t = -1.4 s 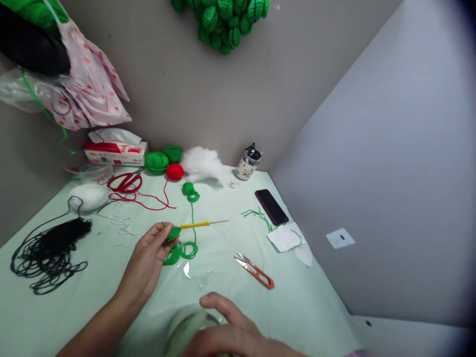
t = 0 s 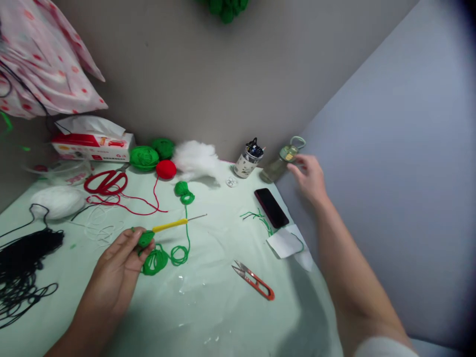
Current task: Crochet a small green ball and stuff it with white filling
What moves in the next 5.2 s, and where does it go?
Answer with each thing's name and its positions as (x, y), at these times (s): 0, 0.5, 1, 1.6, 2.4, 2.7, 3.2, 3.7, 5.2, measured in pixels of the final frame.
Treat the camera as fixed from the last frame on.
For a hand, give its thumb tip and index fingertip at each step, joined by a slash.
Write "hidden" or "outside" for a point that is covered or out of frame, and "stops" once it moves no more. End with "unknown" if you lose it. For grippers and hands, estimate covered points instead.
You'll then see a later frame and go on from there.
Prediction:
yellow crochet hook: (170, 225) (171, 227) (135, 214) (125, 208) (145, 229) (151, 232) (163, 229) (187, 237) (248, 251)
small green crochet piece: (146, 239) (142, 243) (93, 238) (78, 233) (102, 249) (105, 253) (118, 246) (144, 247) (203, 261)
white paper tissue: (289, 244) (289, 244) (382, 206) (163, 304) (241, 329) (185, 290) (210, 301) (297, 271) (308, 296)
short green yarn scrap: (300, 244) (326, 234) (352, 223) (278, 252) stops
left hand: (149, 230)/(139, 236) (144, 233)/(139, 239) (90, 229)/(77, 235) (72, 221)/(59, 229) (97, 235)/(91, 242) (102, 236)/(91, 246) (115, 229)/(108, 236) (142, 227)/(135, 234) (208, 258)/(208, 222)
right hand: (290, 164)/(289, 158) (296, 246)/(294, 233) (400, 210)/(373, 207) outside/(142, 350) outside/(230, 326) (164, 336)/(170, 286) (205, 338)/(196, 299) (302, 278)/(289, 266) (229, 247)/(219, 248)

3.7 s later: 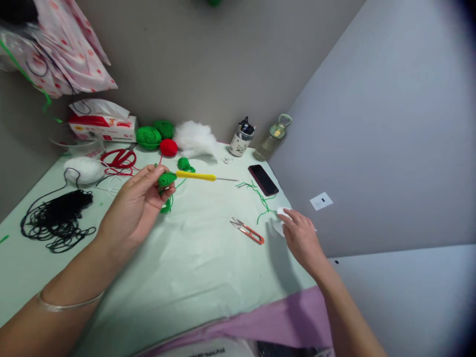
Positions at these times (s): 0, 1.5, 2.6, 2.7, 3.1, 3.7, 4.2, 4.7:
yellow crochet hook: (196, 176) (239, 184) (231, 201) (221, 219) (244, 184) (249, 187) (243, 183) (220, 223)
small green crochet piece: (167, 179) (208, 195) (203, 191) (206, 189) (204, 192) (202, 191) (207, 196) (207, 194)
left hand: (164, 166)/(160, 168) (211, 190)/(209, 173) (207, 187)/(199, 170) (207, 186)/(202, 171) (206, 185)/(209, 175) (206, 184)/(210, 177) (208, 190)/(211, 180) (212, 195)/(210, 175)
right hand: (285, 222)/(276, 217) (226, 183)/(219, 184) (216, 197)/(208, 188) (215, 204)/(204, 187) (233, 186)/(222, 185) (235, 188)/(226, 183) (233, 183)/(223, 188) (214, 208)/(201, 193)

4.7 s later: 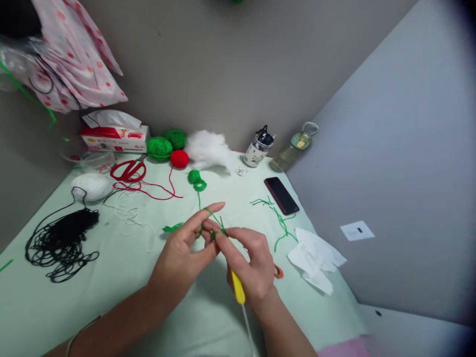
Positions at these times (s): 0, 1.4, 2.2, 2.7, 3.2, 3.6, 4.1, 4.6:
yellow crochet hook: (237, 283) (267, 224) (236, 282) (263, 250) (262, 234) (262, 226) (265, 223) (277, 233)
small green crochet piece: (220, 233) (219, 235) (219, 234) (223, 237) (224, 241) (227, 240) (225, 238) (221, 238)
left hand: (226, 235)/(223, 205) (220, 233)/(225, 214) (226, 234)/(225, 209) (228, 233)/(228, 210) (227, 233)/(230, 215) (232, 233)/(232, 211) (226, 234)/(227, 210) (221, 235)/(226, 212)
right hand: (228, 252)/(213, 238) (254, 222)/(242, 226) (228, 251)/(213, 240) (235, 241)/(225, 231) (245, 229)/(235, 229) (250, 224)/(239, 225) (255, 219)/(244, 225) (260, 230)/(244, 231)

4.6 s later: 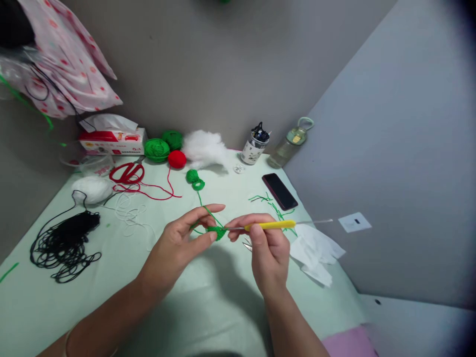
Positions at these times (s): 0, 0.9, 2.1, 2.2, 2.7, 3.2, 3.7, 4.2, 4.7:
yellow crochet hook: (270, 225) (262, 236) (256, 229) (261, 222) (261, 247) (259, 231) (266, 224) (263, 218) (254, 254)
right hand: (254, 223)/(239, 225) (236, 229)/(227, 225) (237, 225)/(226, 224) (241, 221)/(230, 221) (236, 238)/(223, 230) (240, 226)/(230, 226) (249, 223)/(239, 222) (250, 218)/(239, 221) (236, 237)/(222, 228)

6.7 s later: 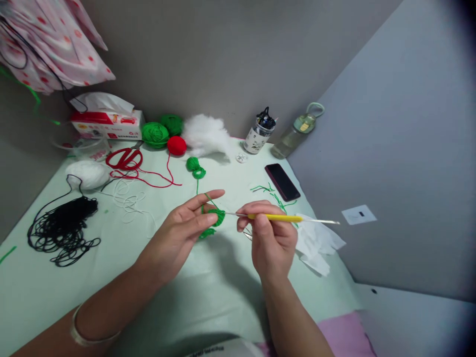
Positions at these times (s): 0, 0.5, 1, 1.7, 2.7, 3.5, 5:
yellow crochet hook: (274, 217) (259, 236) (266, 208) (236, 260) (258, 214) (256, 244) (259, 221)
small green crochet piece: (216, 216) (219, 221) (222, 222) (221, 217) (224, 224) (219, 221) (220, 221)
left hand: (220, 212)/(223, 192) (221, 212)/(227, 199) (224, 220)/(227, 199) (224, 216)/(225, 194) (226, 219)/(231, 200) (222, 212)/(225, 194) (223, 217)/(225, 197)
right hand: (255, 215)/(243, 214) (238, 223)/(227, 214) (252, 206)/(241, 207) (228, 233)/(213, 223) (242, 211)/(231, 210) (237, 227)/(225, 217) (239, 216)/(230, 214)

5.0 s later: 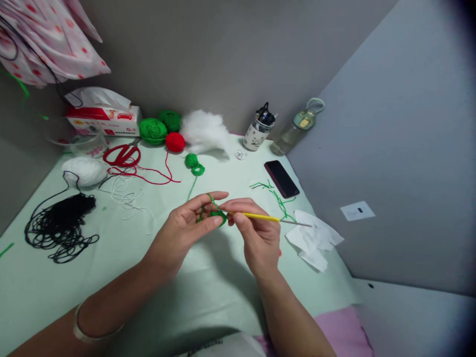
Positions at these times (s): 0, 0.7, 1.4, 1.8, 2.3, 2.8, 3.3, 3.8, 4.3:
yellow crochet hook: (259, 217) (242, 252) (237, 249) (260, 215) (266, 202) (242, 255) (253, 235) (256, 214) (263, 202)
right hand: (239, 212)/(229, 210) (226, 229)/(212, 220) (226, 225)/(212, 215) (239, 211)/(230, 209) (255, 201)/(242, 207) (230, 226)/(215, 220) (229, 221)/(218, 213) (237, 211)/(228, 211) (253, 199)/(242, 205)

